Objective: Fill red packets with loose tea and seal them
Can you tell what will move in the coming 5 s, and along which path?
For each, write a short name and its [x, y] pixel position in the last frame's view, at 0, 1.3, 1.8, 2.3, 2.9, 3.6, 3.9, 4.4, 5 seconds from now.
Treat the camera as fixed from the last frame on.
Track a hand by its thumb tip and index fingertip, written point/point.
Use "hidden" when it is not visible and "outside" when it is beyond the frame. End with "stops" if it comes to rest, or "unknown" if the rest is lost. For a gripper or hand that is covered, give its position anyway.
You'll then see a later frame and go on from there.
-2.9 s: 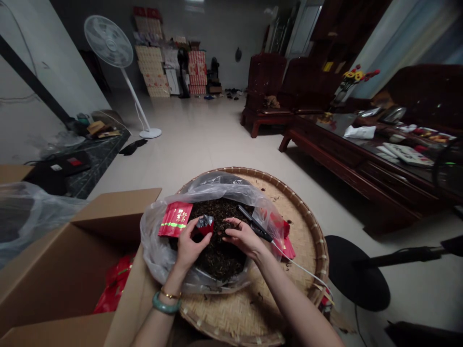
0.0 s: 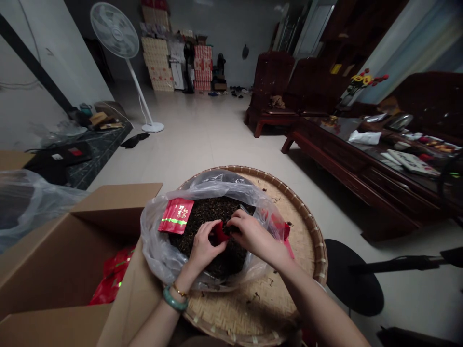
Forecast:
red tea packet: [220, 232] [216, 235] [218, 236] [216, 235] [219, 236] [225, 233] [226, 237] [228, 250] [224, 247]
left hand: [224, 239]/[222, 222] [219, 238]/[217, 221] [219, 241]/[220, 219] [218, 240]/[220, 221] [219, 240]/[219, 222] [211, 228]/[209, 218] [229, 244]/[230, 231] [232, 247]/[232, 235] [228, 234]/[228, 233]
right hand: [235, 233]/[226, 231] [231, 233]/[226, 221] [223, 233]/[216, 232] [224, 231]/[220, 228] [228, 232]/[221, 226] [230, 236]/[230, 236] [229, 232]/[229, 232] [229, 232]/[229, 239] [230, 234]/[231, 238]

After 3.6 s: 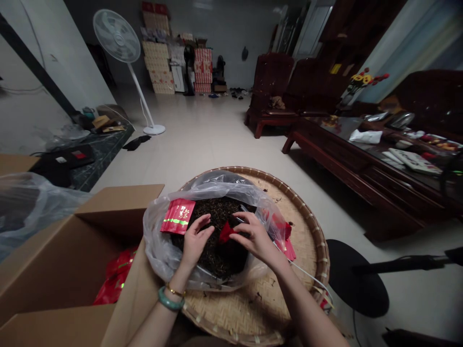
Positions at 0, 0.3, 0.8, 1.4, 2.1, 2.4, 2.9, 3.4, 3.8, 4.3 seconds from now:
red tea packet: [226, 232] [228, 237] [230, 249] [225, 246] [226, 247] [226, 249] [224, 245] [222, 243] [227, 249] [226, 251]
black corded heat sealer: [255, 218] [255, 218] [255, 218] [255, 218] [255, 218] [255, 218] [255, 218] [253, 218] [243, 234] [241, 232]
left hand: [213, 228]/[210, 218] [230, 244]/[231, 231] [233, 247]/[233, 234] [229, 234]/[229, 233] [229, 234]/[229, 235] [236, 243]/[235, 236] [235, 239]/[233, 236] [232, 238]/[231, 233] [238, 248]/[235, 242] [238, 251]/[233, 248]
right hand: [231, 235]/[231, 235] [231, 231]/[231, 232] [231, 232]/[230, 239] [232, 234]/[233, 238] [231, 233]/[231, 232] [230, 233]/[231, 235] [241, 221]/[241, 214] [248, 224]/[249, 211] [240, 246]/[234, 228] [237, 237]/[233, 230]

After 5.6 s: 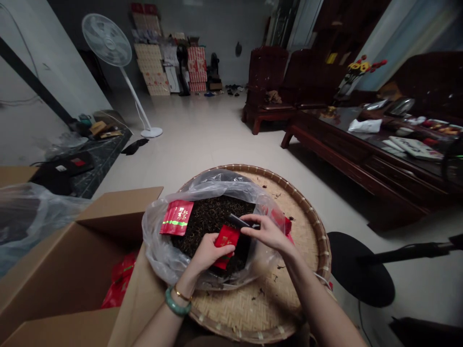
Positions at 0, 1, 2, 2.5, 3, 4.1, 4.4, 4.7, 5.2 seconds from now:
red tea packet: [226, 246] [223, 254] [179, 221] hidden hidden hidden hidden hidden hidden
red tea packet: hidden hidden hidden [179, 212] [190, 213] [226, 237] [229, 238] [230, 244] [232, 243]
black corded heat sealer: [244, 224] [257, 223] stops
left hand: [235, 248]/[232, 245] [224, 227]/[229, 230] [200, 226]/[203, 218] [184, 220]/[183, 213] [184, 218]/[188, 216] [221, 241]/[222, 235] [220, 241]/[225, 233] [217, 238]/[227, 235] [227, 254]/[230, 236]
right hand: [240, 230]/[238, 221] [230, 229]/[229, 237] [210, 226]/[207, 213] [224, 233]/[221, 233] [228, 230]/[225, 226] [241, 236]/[235, 234] [238, 240]/[234, 239] [231, 248]/[222, 245] [228, 245]/[222, 254]

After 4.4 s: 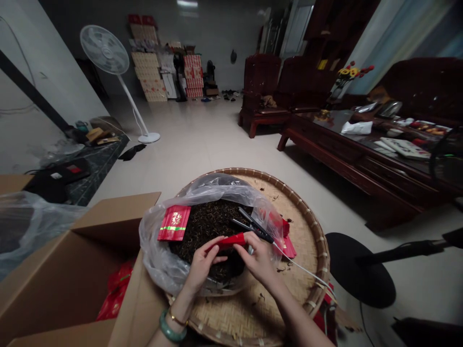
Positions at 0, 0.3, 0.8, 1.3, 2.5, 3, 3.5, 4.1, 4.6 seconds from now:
red tea packet: [227, 242] [229, 248] [230, 248] [223, 246] [205, 236] [200, 236] [205, 236] stops
left hand: [219, 246]/[224, 237] [216, 242]/[226, 239] [226, 259]/[228, 240] [222, 251]/[224, 236] [207, 242]/[204, 226] [204, 240]/[198, 223] [206, 240]/[202, 222] stops
right hand: [236, 244]/[233, 243] [229, 252]/[220, 250] [226, 250]/[221, 259] [228, 243]/[221, 258] [224, 250]/[216, 237] [229, 240]/[223, 230] [230, 232]/[226, 227] [237, 223]/[236, 223] [240, 217]/[232, 215]

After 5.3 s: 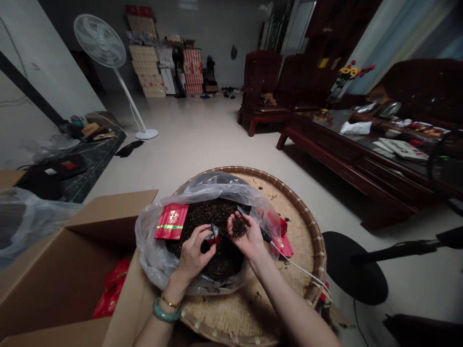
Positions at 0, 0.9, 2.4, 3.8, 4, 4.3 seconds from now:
red tea packet: [213, 236] [214, 241] [213, 240] [218, 237] [221, 241] [221, 236]
handful of loose tea: [239, 227] [222, 228] hidden hidden hidden hidden
left hand: [211, 242]/[214, 232] [215, 243]/[216, 231] [214, 243]/[214, 229] [219, 244]/[220, 229] [221, 245]/[224, 235] [219, 247]/[223, 239]
right hand: [241, 214]/[239, 212] [227, 217]/[215, 214] [219, 235]/[212, 232] [222, 229]/[222, 231] [222, 227]/[222, 230] [219, 227]/[228, 238]

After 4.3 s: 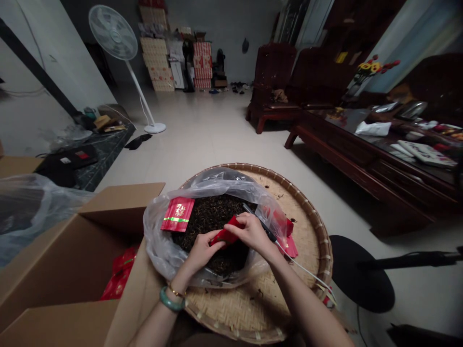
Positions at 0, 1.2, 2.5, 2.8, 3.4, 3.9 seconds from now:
red tea packet: [226, 232] [221, 234] [218, 231] [223, 235] [221, 238] [218, 238]
left hand: [224, 242]/[228, 235] [214, 237]/[219, 233] [220, 237]/[224, 236] [218, 238]/[223, 236] [218, 243]/[222, 242] [220, 243]/[222, 228]
right hand: [226, 223]/[234, 234] [224, 207]/[213, 201] [224, 232]/[223, 229] [231, 231]/[223, 231] [229, 243]/[224, 244] [227, 246]/[225, 244]

